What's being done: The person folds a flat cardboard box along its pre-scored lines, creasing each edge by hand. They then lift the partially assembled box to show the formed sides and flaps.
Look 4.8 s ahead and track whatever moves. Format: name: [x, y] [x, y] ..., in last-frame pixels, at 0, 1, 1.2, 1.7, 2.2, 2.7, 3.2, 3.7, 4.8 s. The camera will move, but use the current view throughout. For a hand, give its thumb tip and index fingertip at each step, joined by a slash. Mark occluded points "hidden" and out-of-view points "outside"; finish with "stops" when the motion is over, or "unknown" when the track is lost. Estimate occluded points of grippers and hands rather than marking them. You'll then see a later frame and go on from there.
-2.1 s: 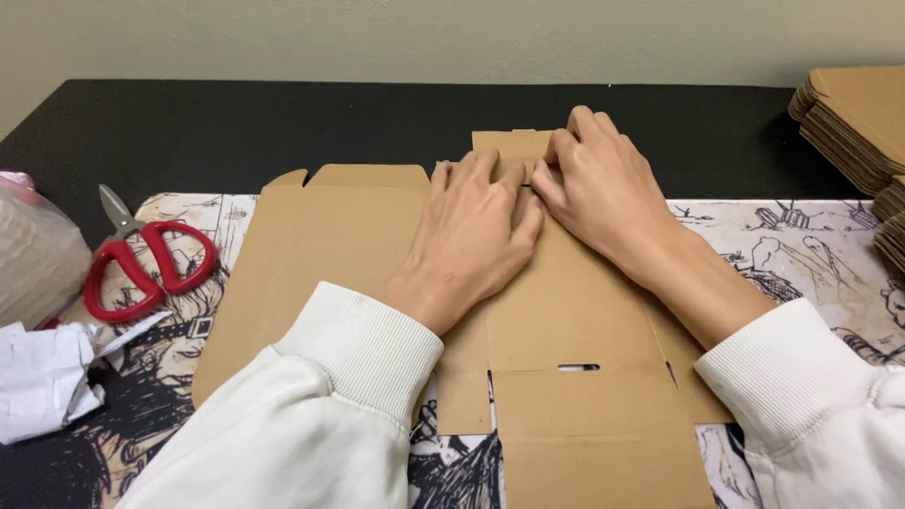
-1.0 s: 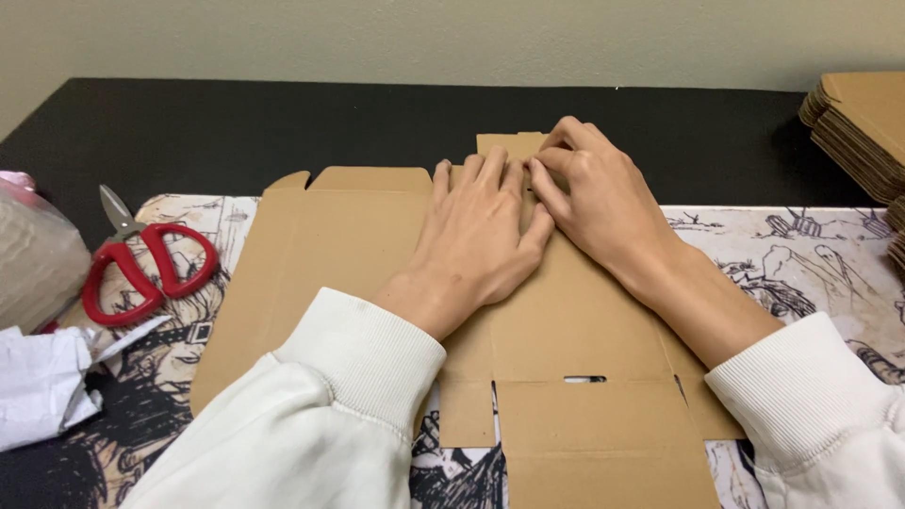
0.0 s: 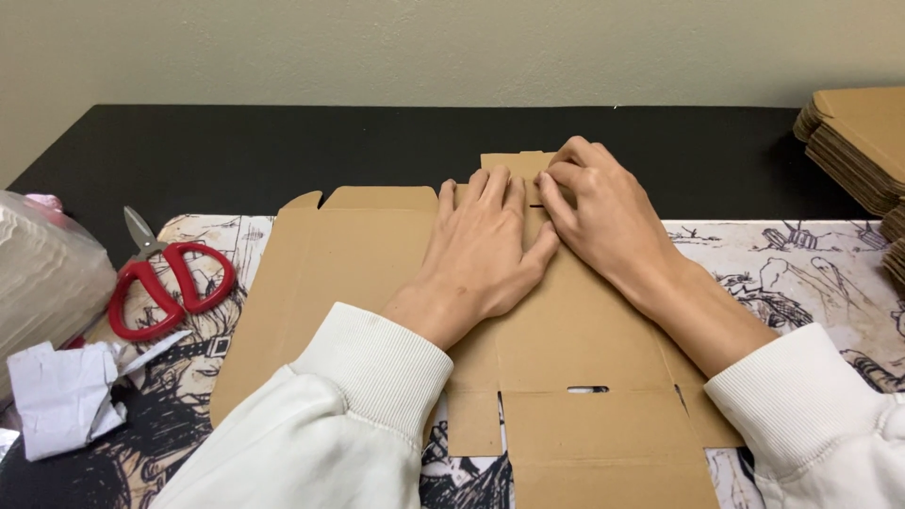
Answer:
flat brown cardboard box blank: [484, 334] [481, 337] [481, 336] [480, 331] [455, 314] [462, 311] [465, 319] [459, 324] [447, 327]
left hand: [546, 230]/[521, 189] [539, 238]/[516, 223] [545, 242]/[513, 240] [543, 241]/[514, 234] [536, 235]/[498, 229] [522, 229]/[503, 224] [565, 248]/[568, 216] [575, 246]/[583, 235] [604, 288]/[567, 200]
right hand: [542, 177]/[548, 193] [555, 222]/[565, 227] [559, 215]/[572, 224] [555, 219]/[562, 226] [575, 203]/[579, 211] [598, 199]/[596, 209] [594, 217]/[594, 218] [593, 224]/[583, 210] [638, 376]/[589, 227]

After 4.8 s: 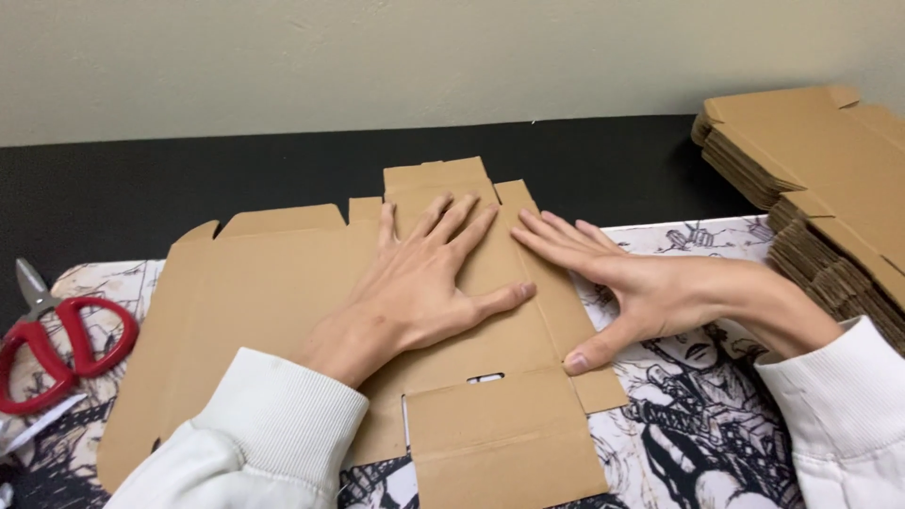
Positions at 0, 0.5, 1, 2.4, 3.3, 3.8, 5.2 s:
flat brown cardboard box blank: [385, 342] [381, 339] [389, 327] [430, 290] [429, 293] [429, 292] [440, 297]
left hand: [531, 287]/[495, 205] [530, 287]/[495, 203] [534, 281]/[496, 201] [488, 334]/[480, 223] [471, 340]/[474, 222] [475, 337]/[473, 226] [512, 341]/[495, 239]
right hand: [572, 370]/[517, 229] [594, 356]/[519, 233] [548, 357]/[509, 222] [562, 322]/[535, 210] [602, 370]/[531, 226] [585, 369]/[533, 220] [511, 331]/[510, 229]

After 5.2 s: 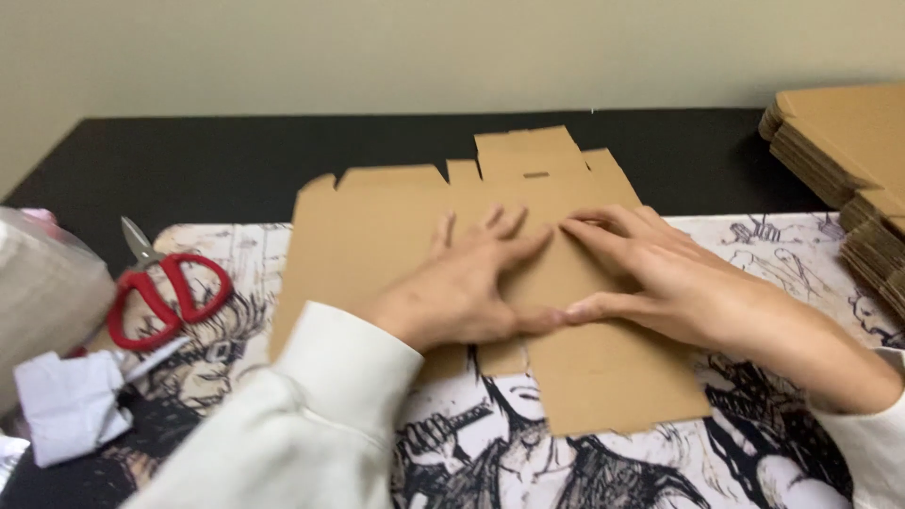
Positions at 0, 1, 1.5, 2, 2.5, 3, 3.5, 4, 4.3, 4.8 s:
flat brown cardboard box blank: [492, 280] [516, 311] [515, 311] [517, 310] [517, 313] [520, 314] [526, 305] [533, 306] stops
left hand: [566, 326]/[550, 226] [521, 233]/[522, 225] [524, 230]/[519, 199] [531, 227]/[531, 202] [529, 225]/[527, 204] [521, 232]/[513, 211] [531, 234]/[522, 198] [520, 231]/[515, 204] [516, 233]/[508, 215] [512, 234]/[503, 219]
right hand: [562, 317]/[564, 217] [573, 176]/[586, 179] [558, 170]/[567, 181] [551, 163]/[561, 184] [584, 194]/[596, 201] [582, 203]/[589, 199] [586, 205]/[598, 197] [530, 216]/[545, 213] [529, 203]/[543, 212] [522, 195]/[543, 214]

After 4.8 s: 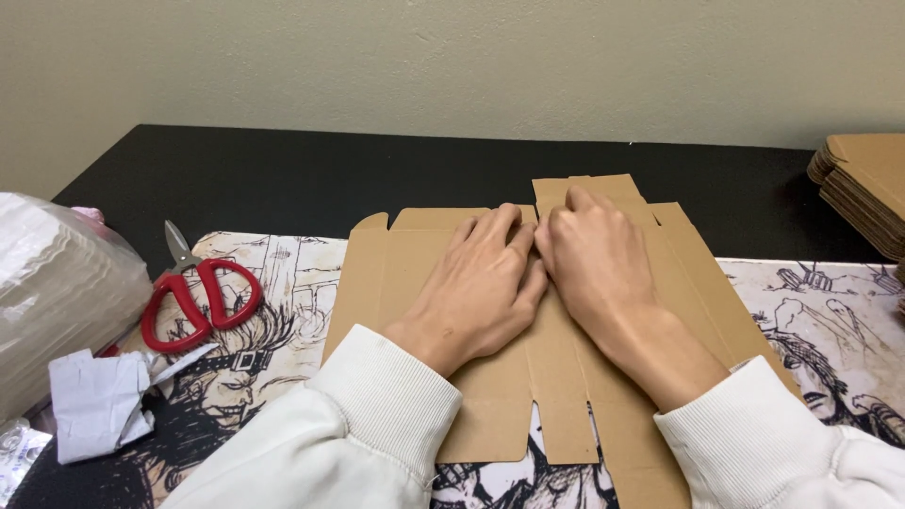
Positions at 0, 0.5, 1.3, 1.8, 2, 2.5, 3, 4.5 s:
flat brown cardboard box blank: [559, 336] [560, 338] [582, 331] [588, 333] [592, 333] [627, 330] stops
left hand: [538, 267]/[529, 250] [540, 267]/[526, 258] [544, 264]/[541, 235] [535, 262]/[522, 246] [527, 262]/[521, 258] [522, 257]/[542, 256] [511, 255]/[531, 243] [467, 234]/[486, 201]
right hand: [549, 227]/[569, 247] [552, 218]/[565, 250] [558, 235]/[568, 241] [544, 221]/[562, 235] [541, 222]/[560, 243] [557, 227]/[568, 245] [535, 224]/[549, 240] [489, 237]/[516, 254]

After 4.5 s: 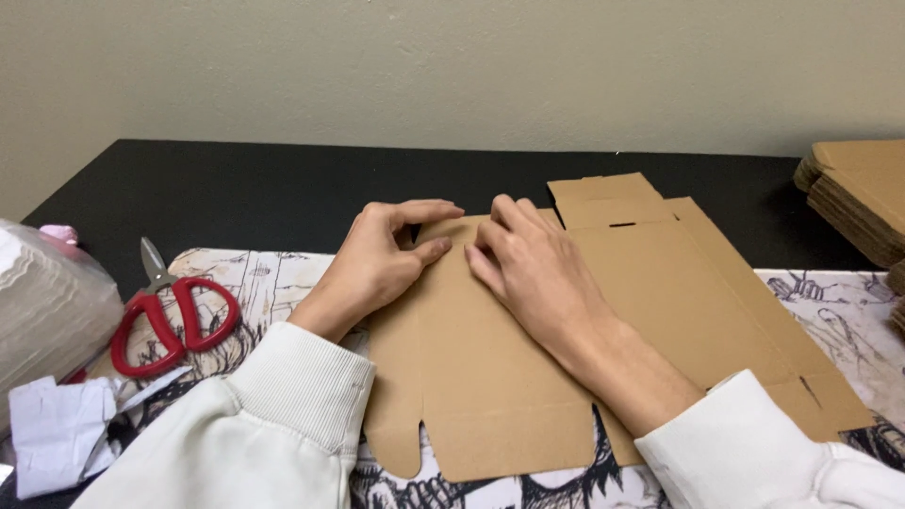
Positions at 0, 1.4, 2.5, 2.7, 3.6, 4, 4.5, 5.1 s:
flat brown cardboard box blank: [605, 339] [612, 320] [612, 315] [617, 296] [620, 289] [625, 297] [624, 295] [597, 296]
left hand: [444, 243]/[463, 210] [424, 236]/[458, 193] [425, 231]/[454, 200] [438, 244]/[455, 207] [472, 290]/[447, 210] [469, 290]/[457, 241] [467, 288]/[457, 250] [434, 251]/[444, 256]
right hand: [466, 245]/[494, 261] [431, 265]/[439, 263] [440, 328]/[439, 240] [454, 316]/[455, 225] [463, 380]/[447, 238] [425, 374]/[446, 235] [417, 373]/[450, 240] [418, 361]/[455, 226]

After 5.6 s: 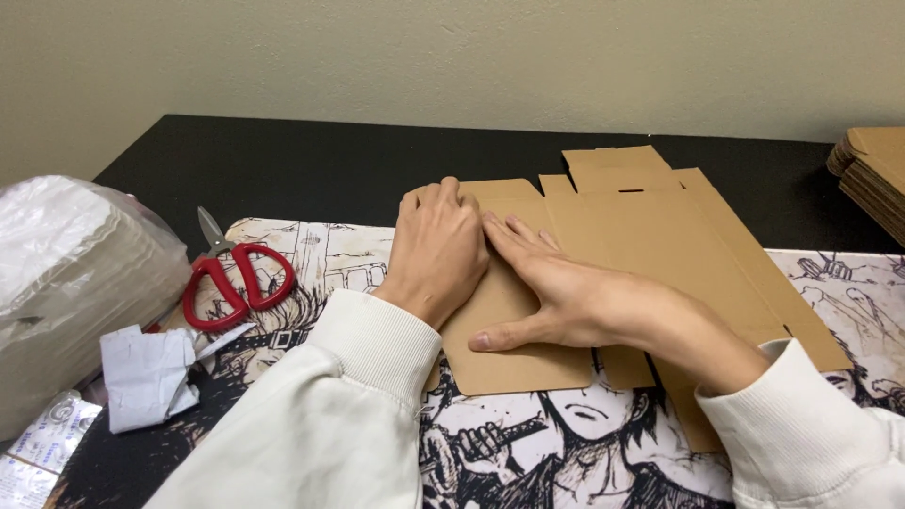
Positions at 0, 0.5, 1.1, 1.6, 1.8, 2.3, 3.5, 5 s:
flat brown cardboard box blank: [605, 280] [577, 288] [569, 285] [550, 290] [549, 287] [532, 294] [512, 284] [513, 301]
left hand: [474, 220]/[463, 225] [484, 221]/[458, 242] [475, 220]/[461, 238] [492, 222]/[461, 237] [476, 228]/[469, 233] [473, 232]/[461, 243] [506, 220]/[466, 232] [552, 344]/[534, 229]
right hand: [474, 347]/[487, 214] [441, 345]/[491, 217] [473, 350]/[484, 213] [463, 346]/[483, 219] [482, 346]/[486, 221] [449, 338]/[518, 224] [501, 342]/[540, 218] [697, 347]/[641, 235]

